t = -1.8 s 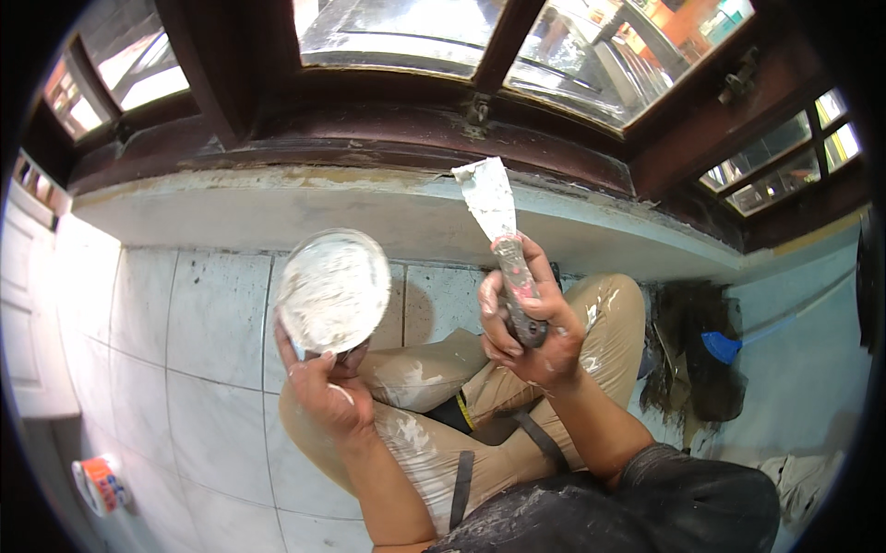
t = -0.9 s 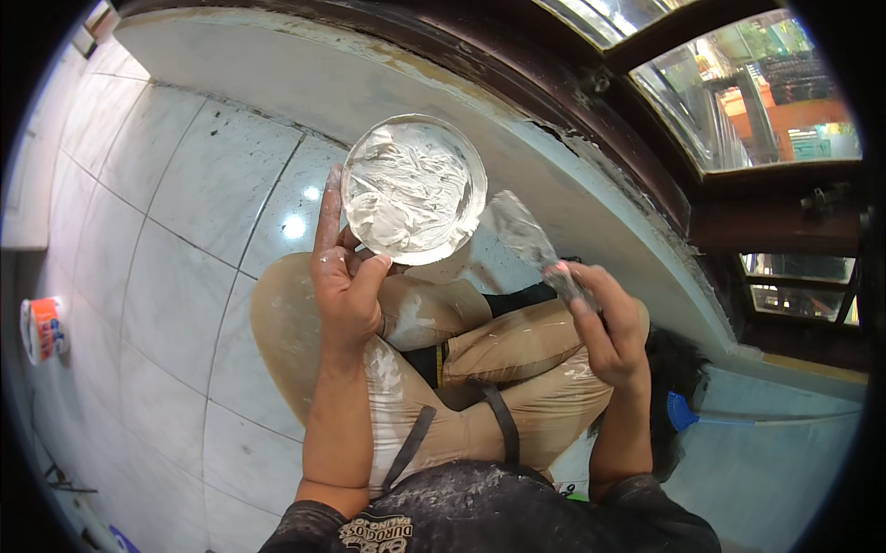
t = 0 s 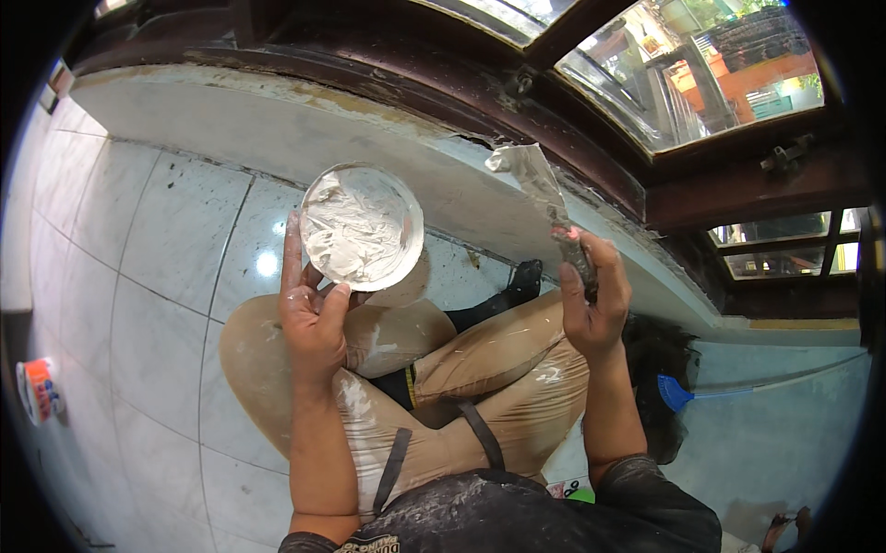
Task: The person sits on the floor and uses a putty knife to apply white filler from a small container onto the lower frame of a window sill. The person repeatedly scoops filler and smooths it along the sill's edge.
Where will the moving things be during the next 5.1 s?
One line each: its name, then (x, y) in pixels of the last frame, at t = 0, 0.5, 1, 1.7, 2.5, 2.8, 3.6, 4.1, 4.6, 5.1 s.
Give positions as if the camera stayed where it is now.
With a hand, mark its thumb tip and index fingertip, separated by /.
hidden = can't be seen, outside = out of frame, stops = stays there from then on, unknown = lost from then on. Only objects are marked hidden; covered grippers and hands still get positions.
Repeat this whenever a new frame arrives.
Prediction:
small round container of white filler: (361, 228) (359, 230) (358, 229) (357, 229) (364, 232) (405, 248) (413, 249) (372, 232) stops
putty knife with dark handle: (558, 221) (557, 205) (554, 204) (561, 206) (564, 210) (545, 242) (493, 321) (566, 255) (567, 190) (569, 195)
left hand: (343, 285)/(297, 219) (340, 286)/(294, 222) (338, 284)/(291, 222) (338, 284)/(293, 224) (340, 286)/(299, 224) (365, 295)/(335, 228) (372, 301)/(346, 227) (338, 291)/(307, 225) stops
right hand: (559, 267)/(570, 236) (569, 233)/(576, 210) (566, 232)/(571, 203) (575, 231)/(580, 207) (577, 238)/(585, 214) (553, 274)/(563, 251) (520, 357)/(512, 332) (571, 290)/(581, 253) (584, 218)/(583, 186) (586, 225)/(586, 195)

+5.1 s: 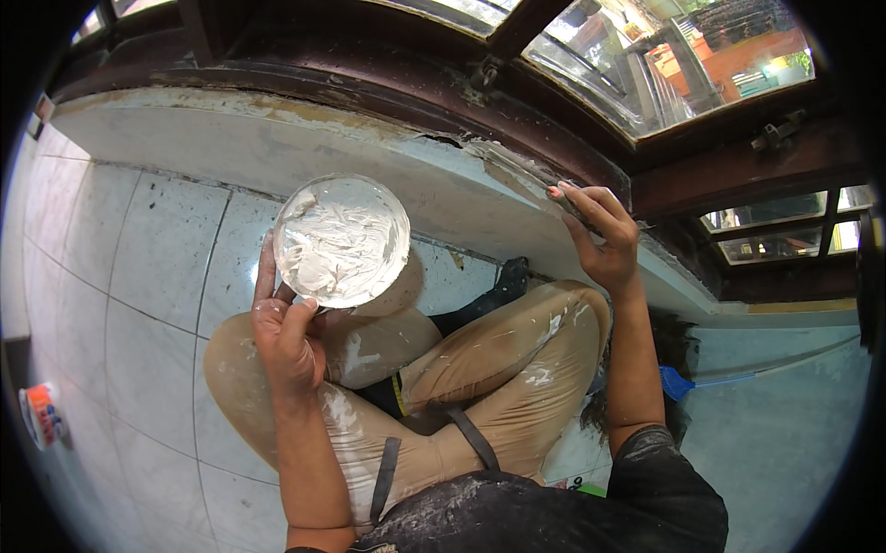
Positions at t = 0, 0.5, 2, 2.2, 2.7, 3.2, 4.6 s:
putty knife with dark handle: (547, 187) (552, 190) (557, 190) (532, 186) (544, 193) (545, 194) (568, 199)
right hand: (567, 217)/(565, 185) (572, 219)/(570, 188) (573, 222)/(573, 189) (557, 215)/(553, 184) (563, 223)/(562, 192) (567, 223)/(566, 193) (588, 234)/(588, 201)

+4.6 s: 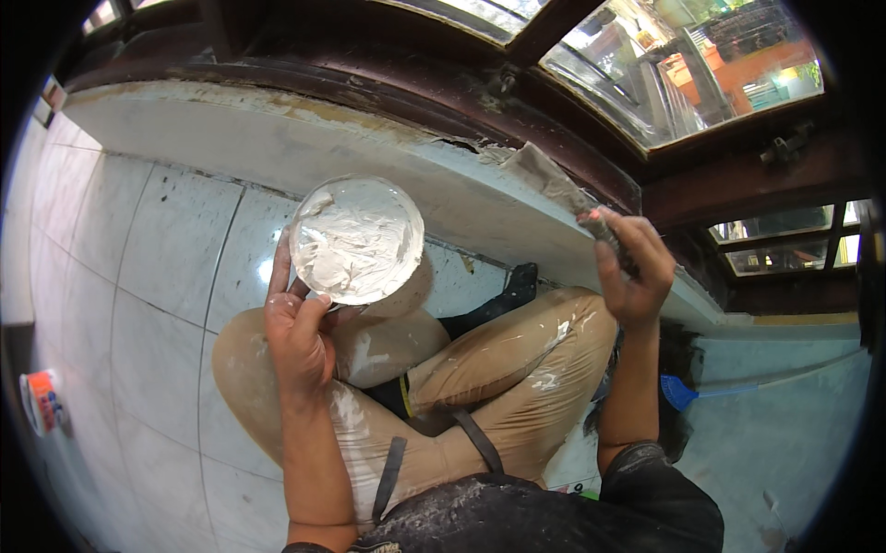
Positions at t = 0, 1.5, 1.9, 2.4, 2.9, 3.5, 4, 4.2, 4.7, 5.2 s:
putty knife with dark handle: (580, 209) (545, 195) (560, 205) (599, 249) (477, 330) (575, 221) (617, 250) (643, 271) (486, 311) (679, 262)
left hand: (328, 293)/(296, 232) (318, 295)/(290, 233) (316, 293)/(288, 232) (326, 298)/(301, 233) (336, 304)/(308, 235) (320, 295)/(295, 228) (316, 292)/(292, 227) (306, 289)/(285, 226) (311, 266)/(293, 228) (292, 289)/(281, 238)
right hand: (598, 244)/(600, 211) (566, 226)/(567, 194) (579, 236)/(582, 205) (608, 288)/(615, 259) (505, 356)/(501, 327) (592, 256)/(598, 223) (627, 281)/(636, 253) (646, 307)/(660, 281) (502, 345)/(508, 308) (667, 288)/(682, 269)

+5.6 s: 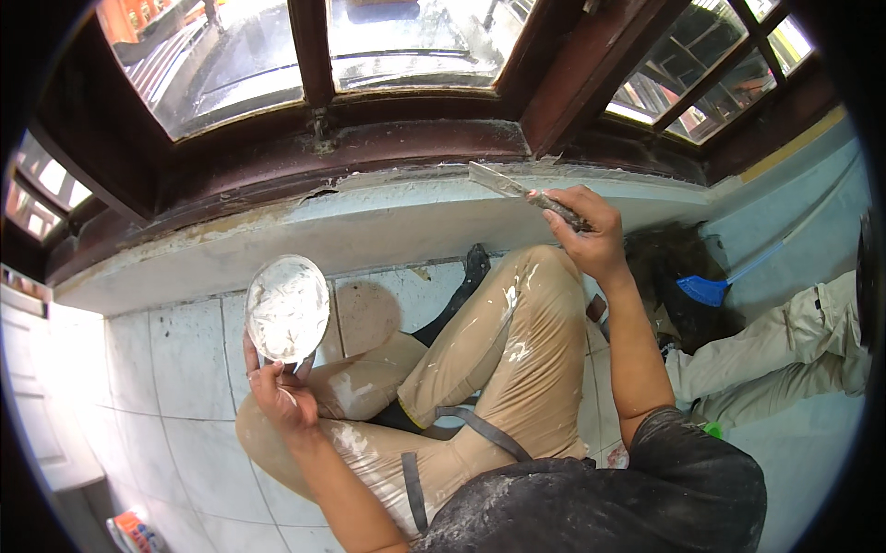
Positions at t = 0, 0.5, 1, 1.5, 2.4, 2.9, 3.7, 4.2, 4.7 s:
small round container of white filler: (288, 310) (283, 307) (292, 306) (322, 303) (308, 298) (327, 294) (321, 300) stops
putty knife with dark handle: (529, 195) (566, 190) (536, 228) (410, 291) (390, 327) (379, 311) (400, 190) (401, 193) (401, 181)
left hand: (276, 365)/(250, 325) (272, 359)/(249, 323) (283, 357)/(252, 321) (308, 358)/(270, 314) (323, 349)/(266, 307) (336, 343)/(281, 301) (323, 349)/(277, 309) stops
right hand: (549, 215)/(546, 192) (587, 208)/(587, 187) (558, 251)/(559, 227) (440, 313)/(428, 272) (410, 336)/(404, 316) (399, 328)/(390, 306) (434, 206)/(405, 186) (429, 203)/(407, 188) (434, 191)/(411, 174)

